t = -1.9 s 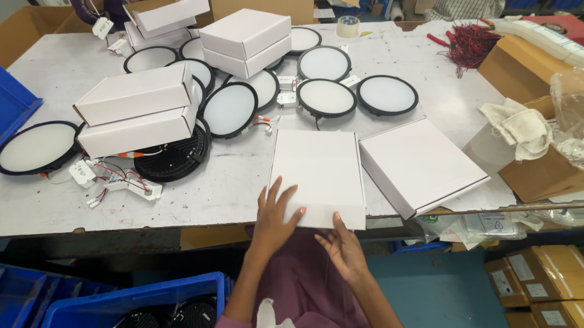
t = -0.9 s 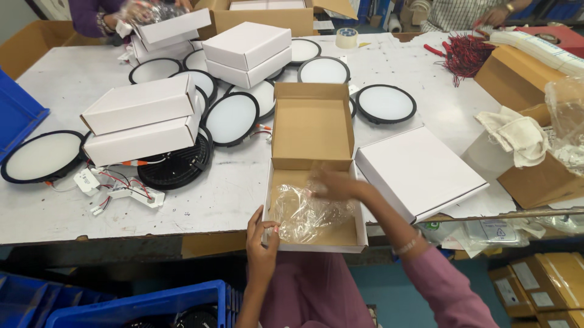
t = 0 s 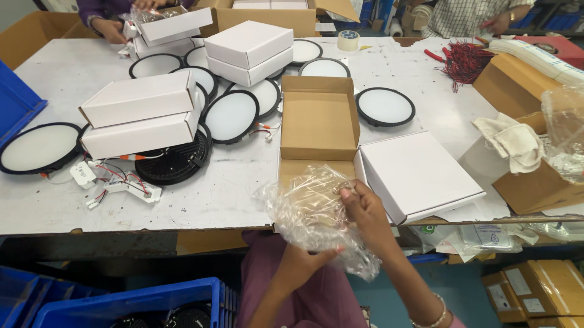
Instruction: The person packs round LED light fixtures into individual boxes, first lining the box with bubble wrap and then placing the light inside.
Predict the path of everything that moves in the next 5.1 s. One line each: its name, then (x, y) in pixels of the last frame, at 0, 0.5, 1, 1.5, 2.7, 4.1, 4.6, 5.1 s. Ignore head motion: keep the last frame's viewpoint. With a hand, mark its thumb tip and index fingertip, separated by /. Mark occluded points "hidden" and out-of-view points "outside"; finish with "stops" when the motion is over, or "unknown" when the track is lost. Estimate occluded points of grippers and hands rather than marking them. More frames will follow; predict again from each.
clear plastic bag: (315, 217) (344, 192) (318, 211) (225, 178) (203, 178) (240, 191) (276, 204) (273, 227)
round black-rimmed LED light: (230, 116) (230, 116) (230, 116) (230, 116) (232, 116) (364, 249) (341, 267) (305, 245)
left hand: (338, 252)/(329, 229) (325, 271)/(280, 202) (266, 221)/(237, 198) (189, 218)/(178, 208) (239, 217)/(241, 201) (272, 198)/(270, 199) (333, 248)/(326, 247) (362, 263)/(360, 255)
right hand: (348, 190)/(340, 192) (398, 176)/(397, 173) (391, 192)/(386, 193) (377, 155)/(372, 150) (242, 99)/(245, 106) (410, 218)/(403, 217) (375, 229)/(371, 236) (368, 242)/(359, 225)

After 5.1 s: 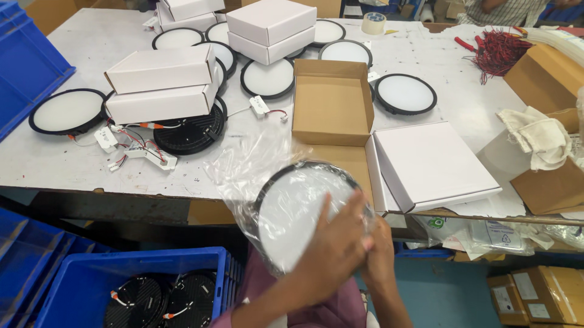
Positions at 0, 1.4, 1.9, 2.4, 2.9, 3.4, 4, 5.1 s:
white cardboard box: (333, 138) (333, 138) (333, 138) (333, 138) (333, 138) (333, 138) (333, 138) (332, 158)
clear plastic bag: (278, 196) (310, 180) (351, 177) (375, 116) (339, 168) (331, 165) stops
round black-rimmed LED light: (308, 219) (309, 174) (353, 171) (372, 113) (335, 168) (328, 164) stops
left hand: (364, 240)/(363, 234) (315, 225)/(312, 201) (343, 260)/(334, 209) (376, 264)/(392, 248) (329, 208)/(337, 192) (324, 149)/(334, 159) (311, 183)/(310, 181) (295, 142)/(270, 109)
right hand: (373, 225)/(366, 209) (347, 219)/(353, 192) (395, 191)/(384, 179) (379, 152)/(392, 148) (346, 184)/(337, 162) (338, 187)/(345, 162) (343, 173)/(333, 163) (386, 133)/(384, 107)

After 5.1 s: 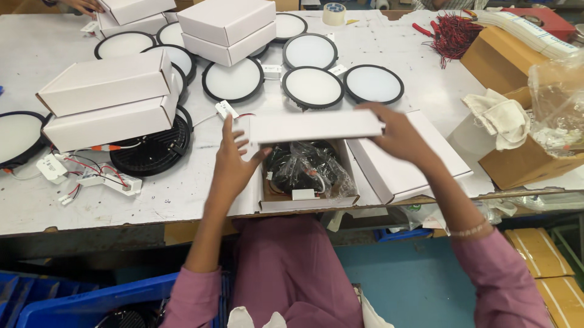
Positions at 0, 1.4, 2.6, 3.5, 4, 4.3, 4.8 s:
white cardboard box: (310, 164) (288, 174) (314, 150) (324, 175) (325, 182) (332, 181) (310, 175)
left hand: (269, 152)/(239, 119) (248, 134)/(250, 133) (249, 119)/(246, 111) (244, 120)/(234, 139) (265, 134)/(248, 95) (280, 149)/(259, 114) (272, 146)/(257, 118)
right hand: (361, 134)/(357, 108) (367, 113)/(366, 125) (369, 93)/(374, 114) (367, 115)/(376, 131) (365, 115)/(373, 128) (363, 117)/(369, 119) (301, 150)/(308, 115)

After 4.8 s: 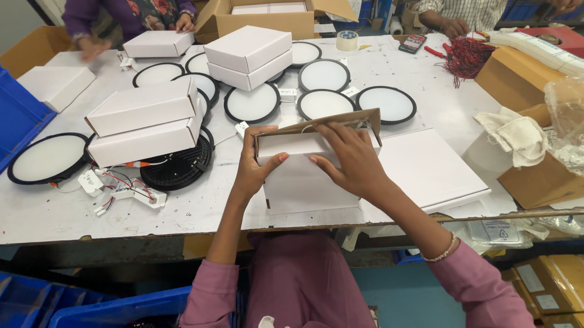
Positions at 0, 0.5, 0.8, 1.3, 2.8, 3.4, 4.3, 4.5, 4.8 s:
white cardboard box: (316, 166) (316, 168) (316, 166) (317, 165) (318, 177) (319, 225) (417, 161) (438, 164) (431, 163)
left hand: (287, 157)/(272, 132) (287, 157)/(272, 132) (287, 156)/(274, 130) (285, 161)/(272, 135) (263, 163)/(275, 158) (236, 177)/(249, 174) (240, 213)/(248, 210) (216, 242)/(223, 236) (192, 204)/(178, 199)
right hand: (313, 160)/(319, 127) (291, 169)/(300, 129) (287, 164)/(300, 131) (297, 167)/(301, 138) (382, 156)/(368, 154) (371, 226)/(367, 219) (434, 191)/(434, 201) (441, 206)/(458, 188) (370, 204)/(371, 212)

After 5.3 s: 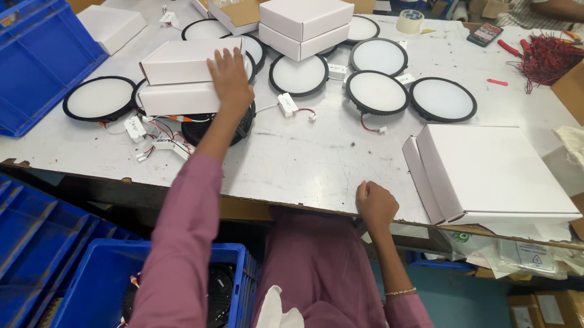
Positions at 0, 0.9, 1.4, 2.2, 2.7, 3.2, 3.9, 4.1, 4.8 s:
white cardboard box: (192, 60) (355, 140) (326, 188) (323, 189) (322, 178) (325, 170) (340, 140) stops
clear plastic bag: hidden hidden hidden hidden (318, 185) (318, 185) (332, 181) (333, 176) (328, 175)
left hand: (247, 86)/(232, 51) (250, 135)/(250, 82) (274, 229)/(271, 180) (260, 214)/(268, 199) (281, 219)/(282, 202) (293, 228)/(286, 212) (319, 184)/(306, 162) (290, 164)/(287, 157) (312, 208)/(301, 202)
right hand: (364, 183)/(365, 197) (372, 203)/(399, 167) (352, 235)/(336, 200) (338, 241)/(306, 215) (365, 112)/(360, 103) (327, 166)/(332, 153) (392, 185)/(386, 180) (392, 194)/(394, 190) (366, 199)/(367, 191)

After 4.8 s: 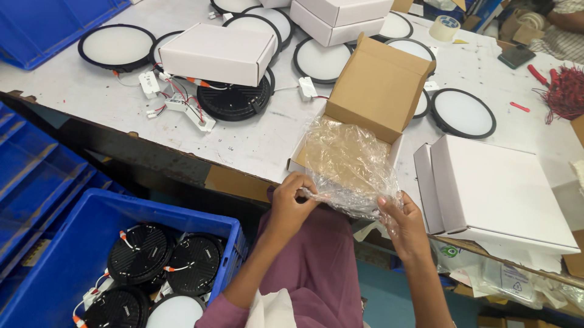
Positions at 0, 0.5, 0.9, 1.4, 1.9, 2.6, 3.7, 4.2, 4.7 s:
clear plastic bag: (349, 169) (342, 160) (302, 157) (225, 204) (202, 224) (159, 206) (196, 153) (208, 165) (211, 188)
round black-rimmed LED light: (235, 97) (235, 97) (235, 97) (235, 97) (231, 95) (229, 122) (280, 205) (277, 219) (269, 235)
left hand: (326, 199)/(316, 191) (292, 184)/(281, 190) (245, 184)/(244, 186) (162, 211)/(151, 208) (143, 230)/(151, 240) (114, 229)/(125, 238) (215, 180)/(214, 163) (199, 202)/(195, 206) (244, 204)/(234, 222)
right hand: (381, 200)/(382, 191) (384, 192)/(388, 185) (378, 186)/(376, 186) (283, 173)/(283, 165) (232, 121)/(223, 85) (243, 134)/(242, 114) (315, 185)/(306, 186) (311, 191)/(300, 192) (289, 204)/(283, 204)

